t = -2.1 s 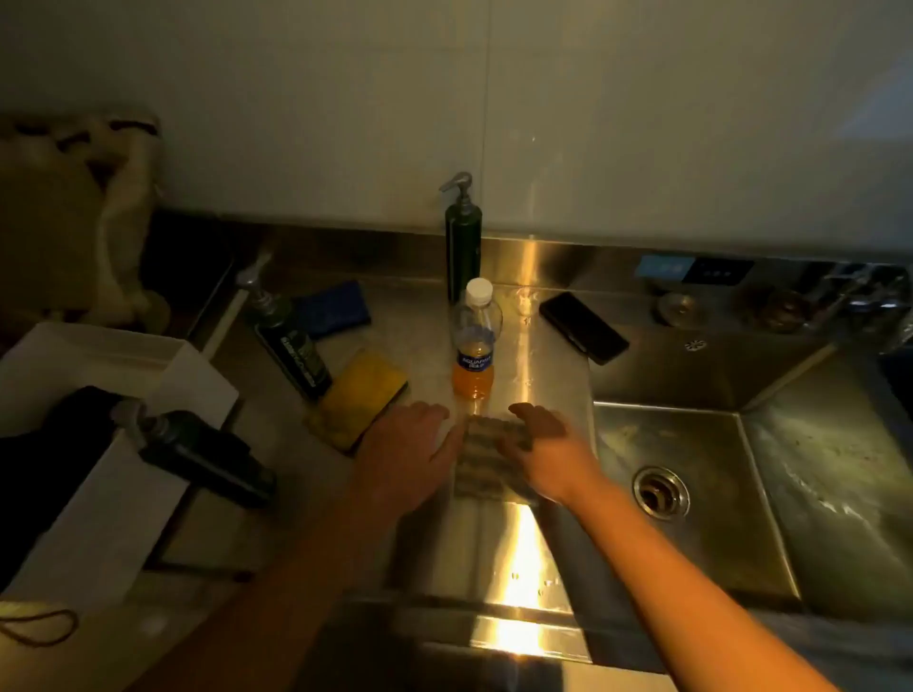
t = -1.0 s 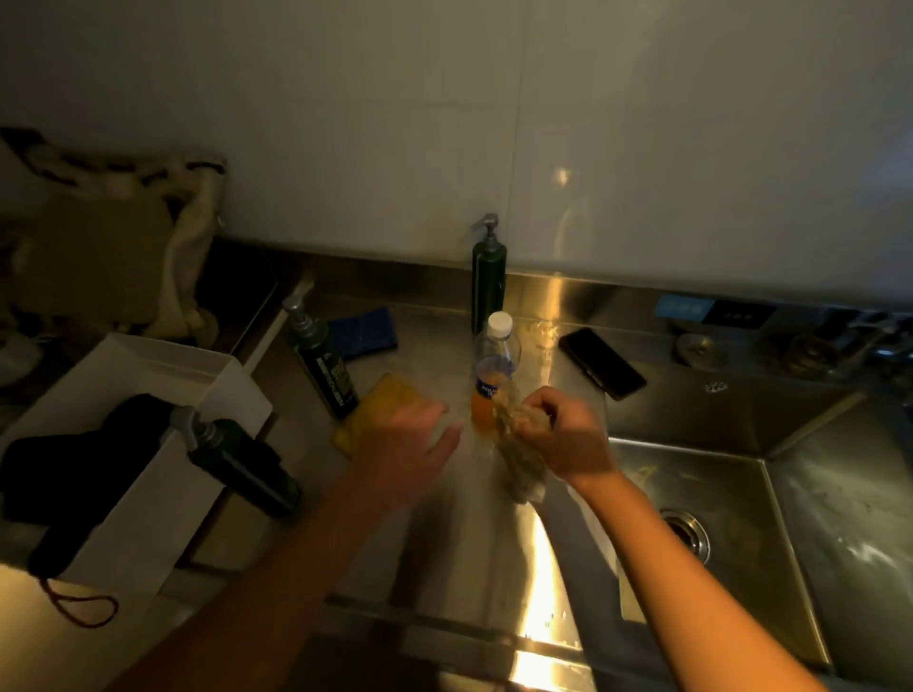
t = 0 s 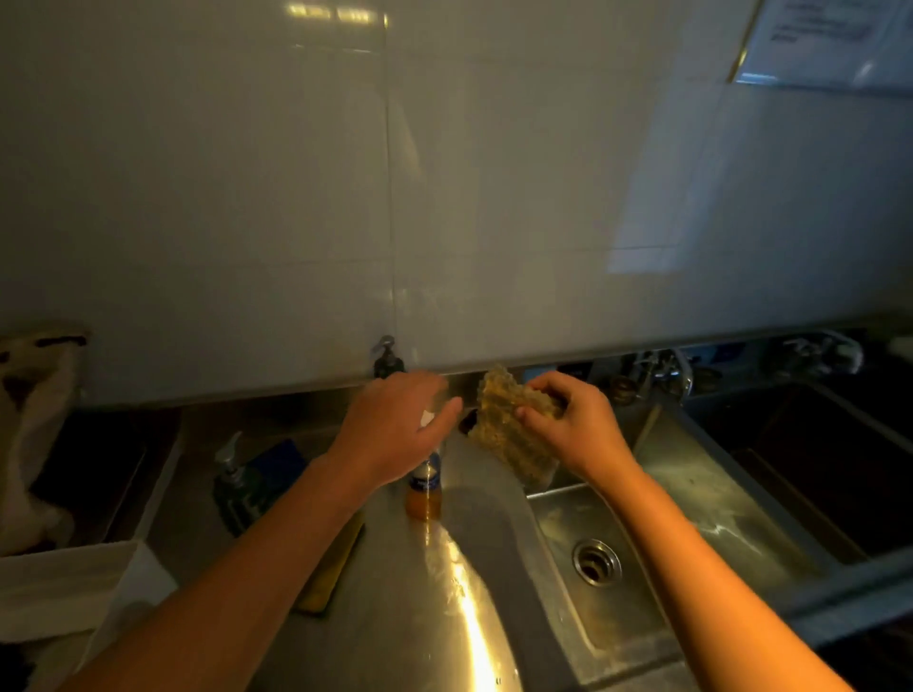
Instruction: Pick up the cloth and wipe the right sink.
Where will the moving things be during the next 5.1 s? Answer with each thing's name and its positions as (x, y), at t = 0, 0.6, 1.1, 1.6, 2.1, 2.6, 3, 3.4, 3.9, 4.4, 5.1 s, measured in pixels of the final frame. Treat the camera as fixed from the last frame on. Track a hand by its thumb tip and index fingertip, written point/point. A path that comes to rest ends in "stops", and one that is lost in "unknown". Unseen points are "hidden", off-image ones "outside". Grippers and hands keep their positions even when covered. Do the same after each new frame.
striped beige cleaning cloth: (511, 425) (830, 547) outside (909, 505) (889, 442) outside outside outside outside outside outside
left hand: (458, 399)/(445, 393) (771, 494)/(734, 464) (877, 555)/(813, 519) (839, 468)/(806, 457) (835, 411)/(801, 397) outside outside outside outside outside outside
right hand: (518, 415)/(523, 400) (825, 527)/(847, 514) outside (907, 489)/outside (883, 430)/(888, 419) outside outside outside outside outside outside

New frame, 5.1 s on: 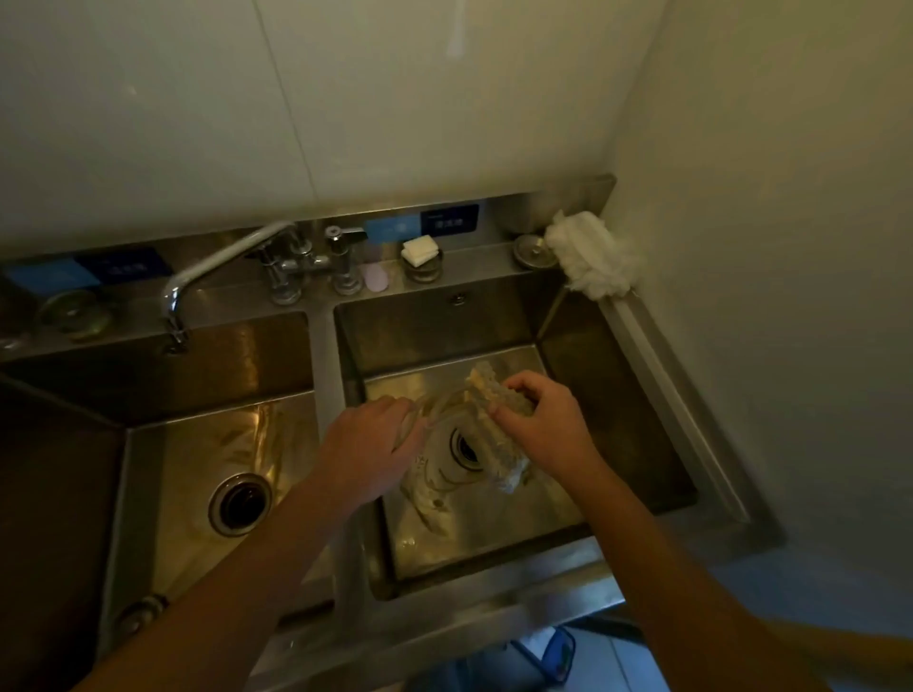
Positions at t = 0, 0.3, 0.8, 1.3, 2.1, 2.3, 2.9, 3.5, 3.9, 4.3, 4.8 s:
striped beige cleaning cloth: (495, 425) (468, 425) (498, 454) (493, 449) (477, 456) (476, 454) (470, 421) (474, 408) (466, 405) (444, 408) (435, 396)
left hand: (428, 417)/(418, 410) (414, 439)/(409, 433) (443, 469)/(434, 462) (433, 462)/(424, 453) (439, 463)/(425, 449) (440, 463)/(425, 448) (443, 408)/(428, 404) (449, 393)/(439, 380) (451, 386)/(448, 366) (450, 385)/(449, 364) (429, 374)/(424, 354)
right hand: (491, 405)/(498, 399) (466, 410)/(471, 402) (489, 440)/(493, 427) (486, 439)/(489, 426) (472, 451)/(478, 440) (471, 449)/(478, 438) (468, 410)/(475, 403) (485, 401)/(490, 386) (469, 411)/(474, 390) (447, 417)/(445, 393) (441, 405)/(437, 382)

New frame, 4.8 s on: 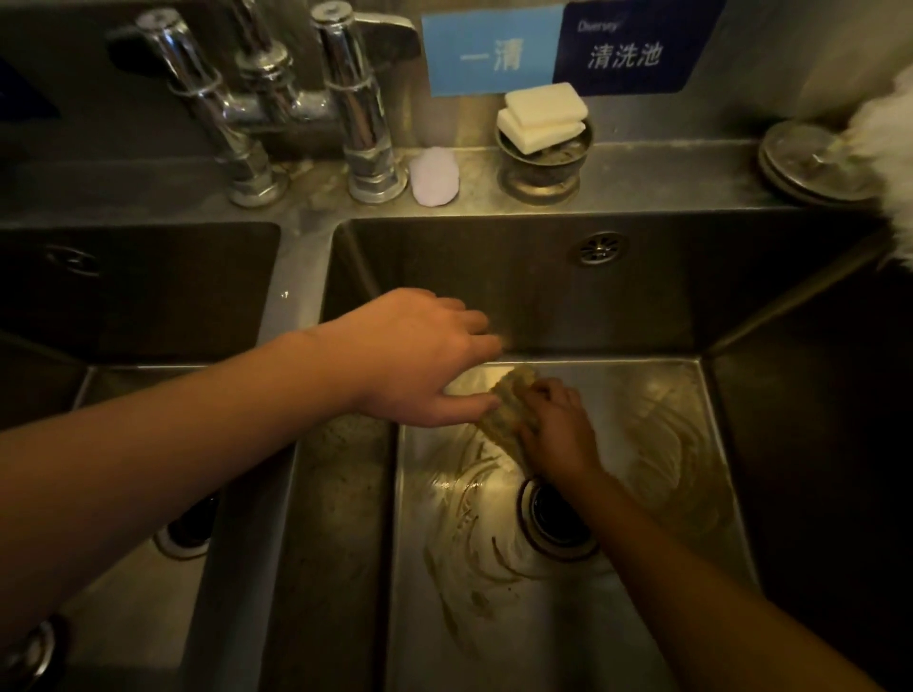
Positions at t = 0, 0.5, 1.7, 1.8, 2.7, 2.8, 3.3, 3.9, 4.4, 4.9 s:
striped beige cleaning cloth: (511, 411) (512, 414) (507, 418) (505, 419) (457, 429) (434, 427) (497, 394) (584, 417) (639, 412) (612, 403)
left hand: (508, 403)/(506, 351) (512, 405)/(508, 353) (490, 338)/(499, 283) (475, 341)/(483, 296) (470, 314)/(465, 306) (467, 313)/(465, 301) (462, 309)/(469, 293) (597, 407)/(584, 363) (613, 432)/(598, 401) (627, 425)/(604, 401)
right hand: (518, 428)/(518, 388) (516, 430)/(517, 388) (515, 429)/(525, 389) (513, 429)/(523, 390) (462, 438)/(469, 401) (436, 435)/(444, 403) (505, 392)/(515, 371) (597, 412)/(604, 394) (656, 411)/(664, 387) (602, 430)/(613, 394)

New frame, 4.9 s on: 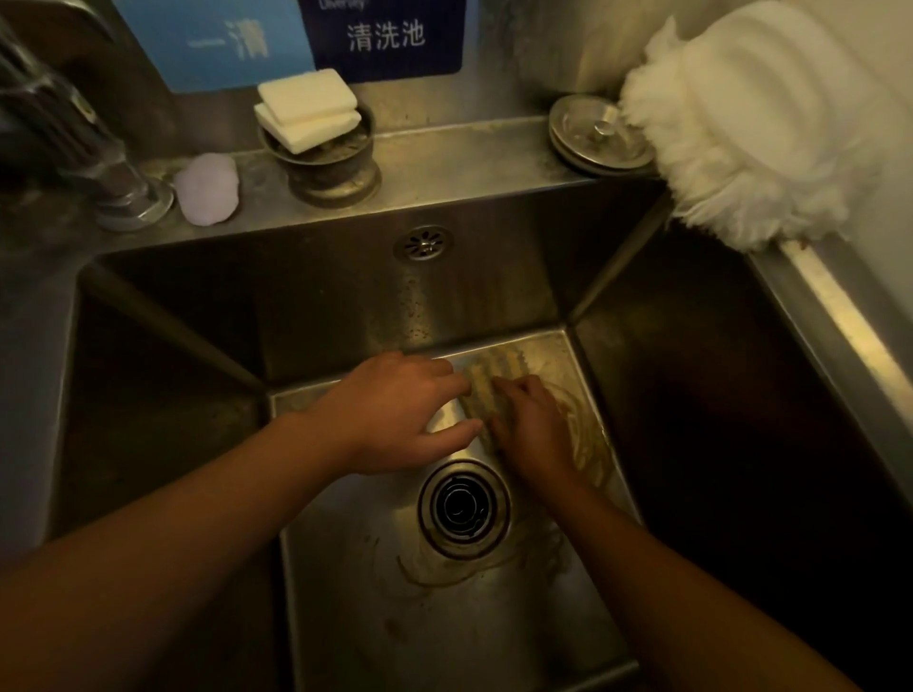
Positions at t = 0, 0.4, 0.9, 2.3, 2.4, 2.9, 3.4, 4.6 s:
striped beige cleaning cloth: (494, 390) (506, 367) (558, 432) (549, 460) (532, 428) (552, 458) (546, 472) (562, 508)
left hand: (484, 421)/(469, 397) (485, 416)/(474, 386) (494, 441)/(481, 410) (506, 472)/(498, 429) (504, 474)/(496, 429) (501, 475)/(496, 429) (511, 493)/(498, 444) (468, 616)/(446, 568)
right hand: (488, 418)/(493, 380) (521, 378)/(522, 336) (567, 447)/(578, 408) (555, 475)/(573, 435) (538, 443)/(549, 405) (556, 468)/(573, 431) (551, 492)/(564, 445) (566, 523)/(573, 475)

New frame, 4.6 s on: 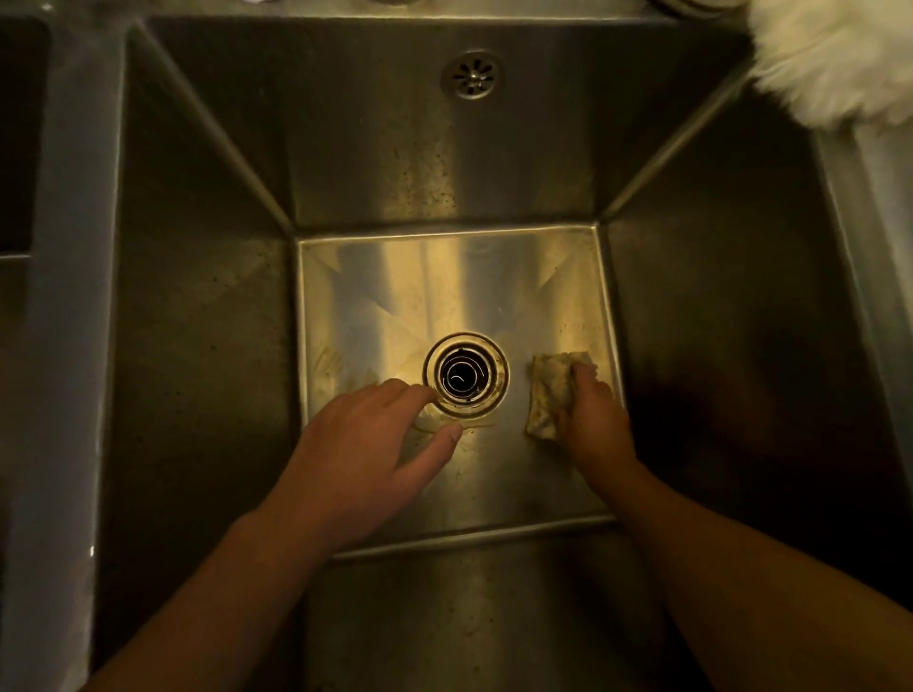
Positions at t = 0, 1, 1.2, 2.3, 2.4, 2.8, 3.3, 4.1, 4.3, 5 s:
striped beige cleaning cloth: (555, 391) (450, 340) (423, 343) (546, 371) (557, 379) (557, 432) (500, 426) (524, 398) (513, 394) (434, 382)
left hand: (460, 423)/(445, 397) (442, 398)/(428, 375) (436, 397)/(424, 374) (454, 414)/(438, 386) (454, 415)/(438, 387) (462, 421)/(447, 385) (460, 421)/(446, 386) (445, 405)/(428, 376) (448, 409)/(428, 377) (389, 485)/(372, 413)
right hand: (555, 403)/(572, 365) (461, 349)/(457, 316) (431, 347)/(420, 324) (553, 387)/(563, 346) (560, 395)/(572, 354) (551, 441)/(580, 412) (500, 440)/(521, 400) (514, 406)/(542, 386) (507, 407)/(529, 379) (444, 397)/(443, 357)

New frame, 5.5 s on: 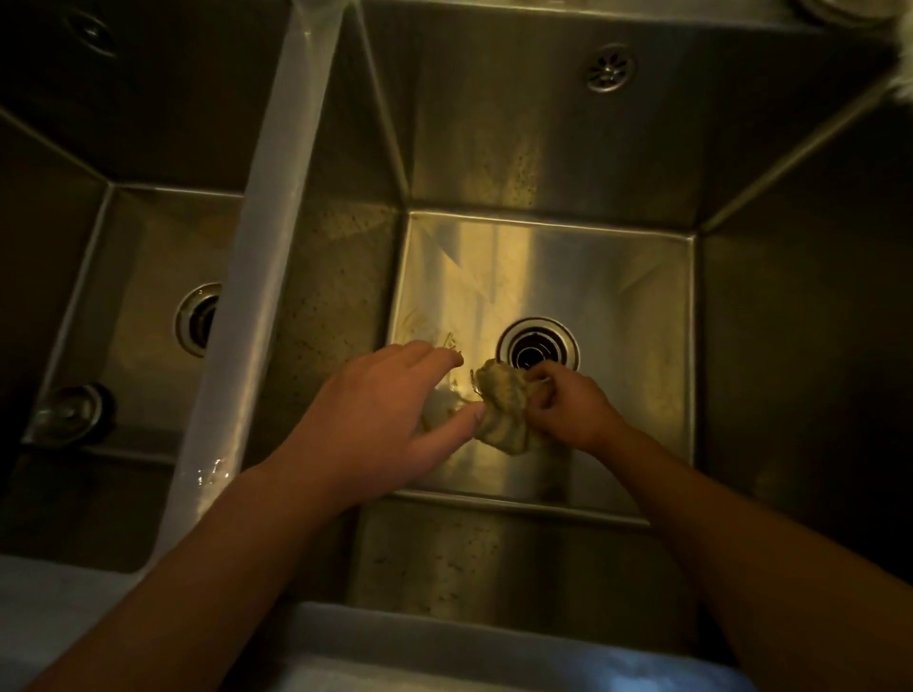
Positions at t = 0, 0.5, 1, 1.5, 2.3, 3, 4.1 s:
striped beige cleaning cloth: (504, 405) (499, 407) (489, 412) (477, 404) (469, 399) (428, 407) (430, 277)
left hand: (484, 403)/(467, 357) (487, 403)/(470, 356) (484, 350)/(496, 291) (454, 283)/(489, 246) (470, 264)/(516, 231) (482, 245)/(519, 214) (506, 208)/(519, 177)
right hand: (528, 406)/(525, 377) (514, 413)/(493, 368) (494, 418)/(485, 363) (479, 412)/(481, 358) (480, 414)/(473, 353) (434, 412)/(446, 373) (447, 274)/(460, 249)

